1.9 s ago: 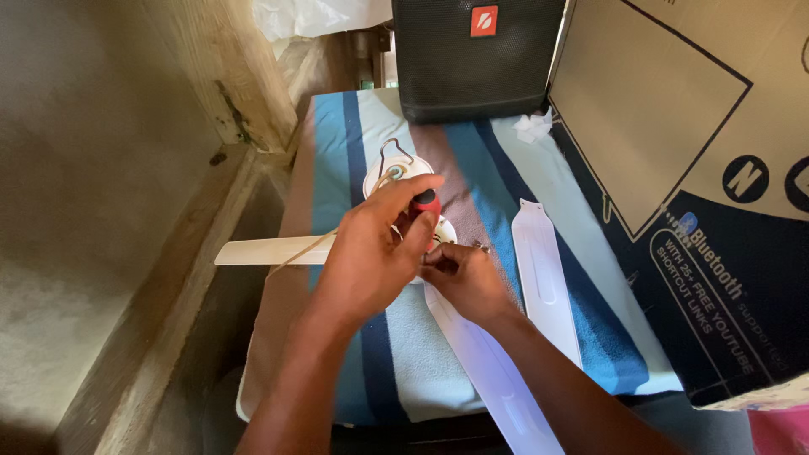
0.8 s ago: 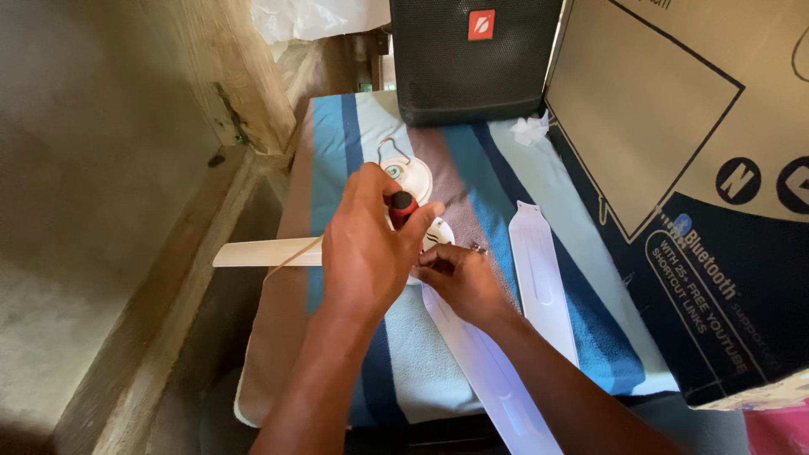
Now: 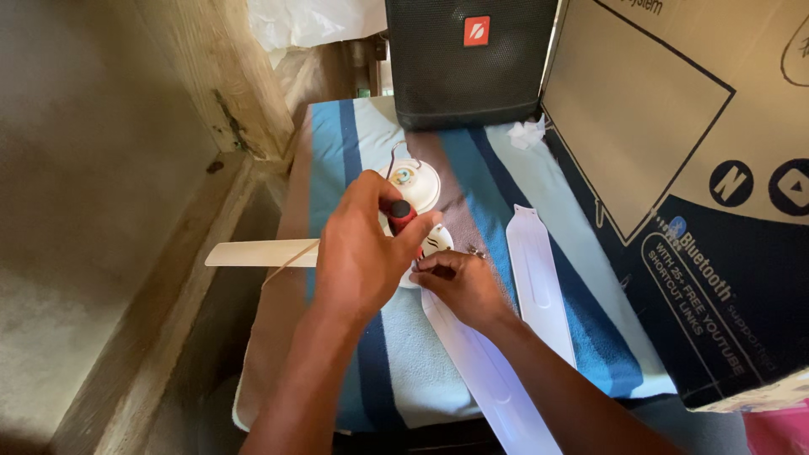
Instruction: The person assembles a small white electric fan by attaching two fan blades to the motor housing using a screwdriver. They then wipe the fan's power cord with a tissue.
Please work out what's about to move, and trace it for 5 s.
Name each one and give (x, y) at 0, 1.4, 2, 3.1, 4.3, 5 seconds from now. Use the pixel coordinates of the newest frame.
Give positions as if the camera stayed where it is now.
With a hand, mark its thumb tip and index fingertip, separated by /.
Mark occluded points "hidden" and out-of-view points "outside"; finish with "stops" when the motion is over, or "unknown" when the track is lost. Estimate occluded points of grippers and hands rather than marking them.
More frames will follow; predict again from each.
red-handled screwdriver: (403, 221) (416, 218) (423, 222) (398, 215) (389, 205) (398, 211)
left hand: (432, 214)/(395, 205) (437, 225)/(424, 200) (431, 236)/(433, 199) (412, 204)/(399, 180) (414, 190)/(396, 172) (436, 200)/(398, 188)

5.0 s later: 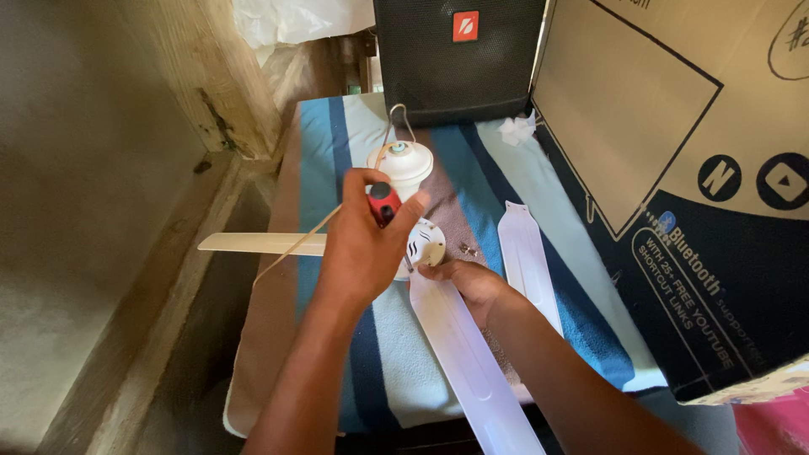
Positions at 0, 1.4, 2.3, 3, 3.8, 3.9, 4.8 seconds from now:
red-handled screwdriver: (387, 210) (386, 214) (358, 219) (384, 215) (369, 217) (364, 218) (365, 210)
left hand: (424, 198)/(385, 187) (421, 238)/(401, 228) (404, 244)/(396, 244) (414, 246)/(413, 246) (412, 247)/(406, 244) (410, 246)/(404, 244) (402, 245)/(407, 247)

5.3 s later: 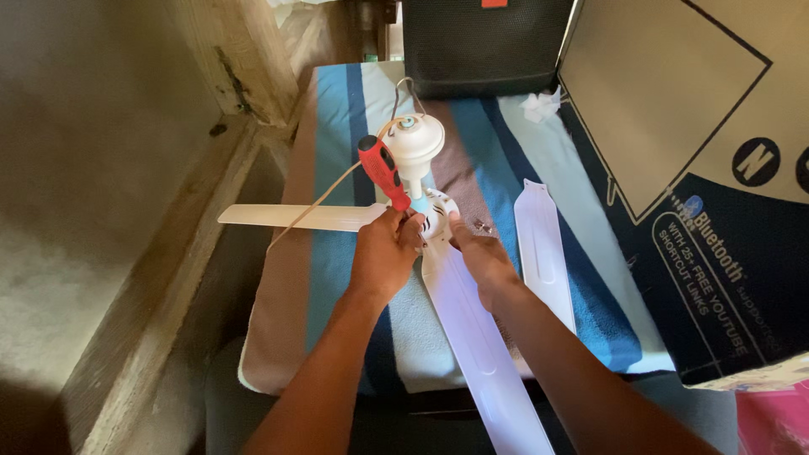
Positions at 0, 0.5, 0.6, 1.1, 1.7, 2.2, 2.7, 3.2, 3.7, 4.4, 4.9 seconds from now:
red-handled screwdriver: (386, 177) (397, 180) (396, 180) (394, 171) (350, 191) (394, 266) (401, 272) (397, 283) stops
white fan motor housing: (417, 181) (422, 182) (420, 183) (412, 186) (410, 198) stops
white fan blade: (483, 349) (480, 350) (482, 355) (474, 362) (485, 349) (507, 340) (455, 318) (471, 287) (487, 280) (470, 271) (546, 273)
left hand: (420, 218)/(418, 224) (427, 221)/(421, 222) (429, 219)/(422, 220) (429, 213)/(421, 224) (406, 219)/(411, 228) (371, 301)/(355, 310) (390, 266)/(370, 273) (480, 322)/(462, 257) (496, 299)/(473, 242) (483, 263)/(448, 218) (504, 273)/(496, 239)
right hand: (453, 219)/(444, 244) (441, 234)/(452, 245) (440, 235)/(451, 243) (433, 235)/(438, 232) (450, 231)/(437, 230) (480, 222)/(477, 225) (496, 200)/(495, 198) (505, 212)/(506, 203) (519, 202)/(515, 195) (544, 215)/(566, 196) (541, 260)/(558, 265)

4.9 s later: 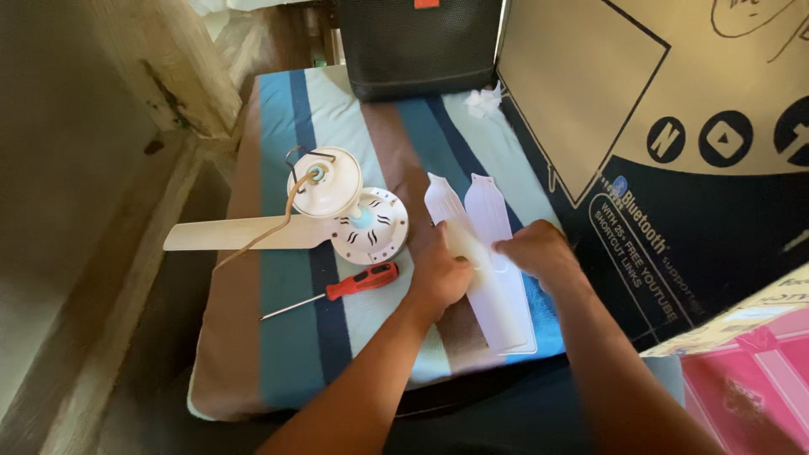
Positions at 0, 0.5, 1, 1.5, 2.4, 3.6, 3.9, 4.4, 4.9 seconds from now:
red-handled screwdriver: (351, 284) (351, 284) (351, 284) (351, 284) (351, 284) (351, 284) (351, 284) (351, 284) (340, 300)
white fan motor housing: (351, 206) (351, 206) (351, 206) (333, 203) (352, 184) (198, 206) (239, 169) (332, 145) (338, 169)
white fan blade: (480, 263) (510, 258) (522, 250) stops
white fan blade: (250, 233) (250, 233) (250, 233) (251, 230) (300, 152) (428, 213) (460, 250) (451, 294) (450, 296)
left hand: (461, 267)/(452, 234) (485, 253)/(463, 222) (399, 241)/(402, 231) (273, 225)/(275, 243) (395, 213)/(359, 171) (200, 193)/(252, 142) (244, 161)/(271, 109) (336, 141)/(327, 119) (348, 309)/(345, 271)
right hand: (496, 250)/(513, 254) (508, 239)/(526, 219) (431, 226)/(462, 182) (322, 231)/(343, 144) (322, 184)/(374, 120) (326, 270)/(331, 233) (354, 236)/(369, 228) (386, 219)/(391, 234) (393, 223)/(400, 233)

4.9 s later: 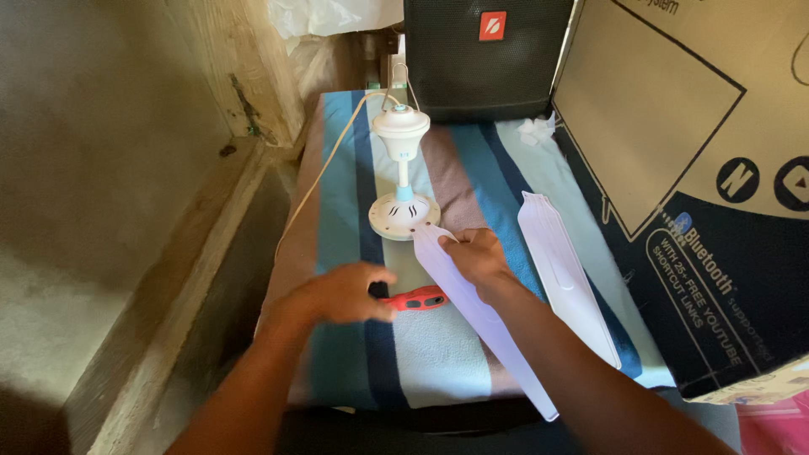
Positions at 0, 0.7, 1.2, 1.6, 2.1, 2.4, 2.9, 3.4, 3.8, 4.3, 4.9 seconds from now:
red-handled screwdriver: (404, 301) (371, 237) (381, 188) (417, 172) (496, 110) (493, 100) (497, 72) (491, 58) (478, 81) (424, 144) (385, 178)
white fan blade: (487, 317) (490, 325) (441, 353) (430, 336) stops
crumpled white tissue: (536, 130) (536, 130) (536, 130) (536, 130) (536, 130) (536, 130) (536, 130) (537, 119) (473, 159) (475, 238) (461, 240)
left hand: (393, 316)/(391, 280) (371, 253)/(377, 238) (386, 188)/(376, 173) (412, 194)/(403, 167) (476, 176)/(463, 182) (484, 192)/(471, 191) (485, 192)/(472, 194) (473, 183)/(463, 184) (456, 177)/(448, 171) (403, 183)/(394, 167) (381, 188)/(365, 166)
right hand: (441, 239)/(446, 249) (438, 250)/(437, 255) (410, 264)/(427, 250) (458, 221)/(466, 216) (520, 164)/(533, 149) (511, 173)/(528, 157) (500, 172)/(519, 155) (505, 149)/(523, 138) (475, 149)/(476, 144) (485, 231)/(477, 224) (477, 231)/(483, 227)

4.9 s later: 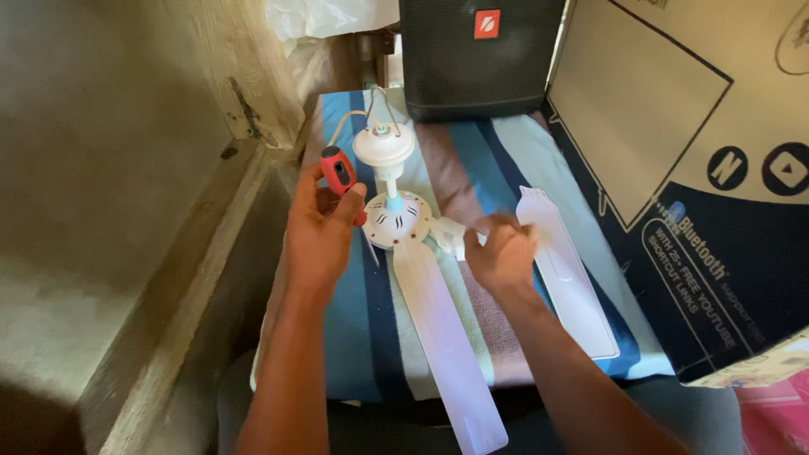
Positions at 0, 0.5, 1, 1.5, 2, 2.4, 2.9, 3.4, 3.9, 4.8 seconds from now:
red-handled screwdriver: (344, 183) (347, 179) (360, 189) (371, 188) (374, 194) (364, 196) (368, 197) (378, 207) (386, 211) (378, 210)
white fan motor housing: (391, 187) (391, 187) (386, 207) (391, 210) (389, 209) (387, 209) (387, 211) (383, 209) (375, 210) (362, 217)
white fan blade: (446, 344) (445, 345) (462, 366) (468, 366) (468, 365) (469, 363) (470, 370) (468, 367) stops
left hand: (361, 189)/(344, 166) (364, 186)/(346, 160) (377, 196)/(360, 171) (386, 202)/(368, 173) (390, 208)/(378, 179) (392, 204)/(365, 185) (392, 210)/(367, 198) (403, 234)/(388, 230) (386, 248)/(391, 243) (387, 247)/(384, 242)
right hand: (468, 226)/(474, 221) (409, 254)/(415, 257) (411, 270)/(414, 280) (407, 265)/(415, 278) (407, 266)/(416, 281) (408, 265)/(427, 259) (390, 260)/(392, 256) (393, 262)/(392, 251) (398, 260)/(388, 251) (391, 269)/(388, 260)

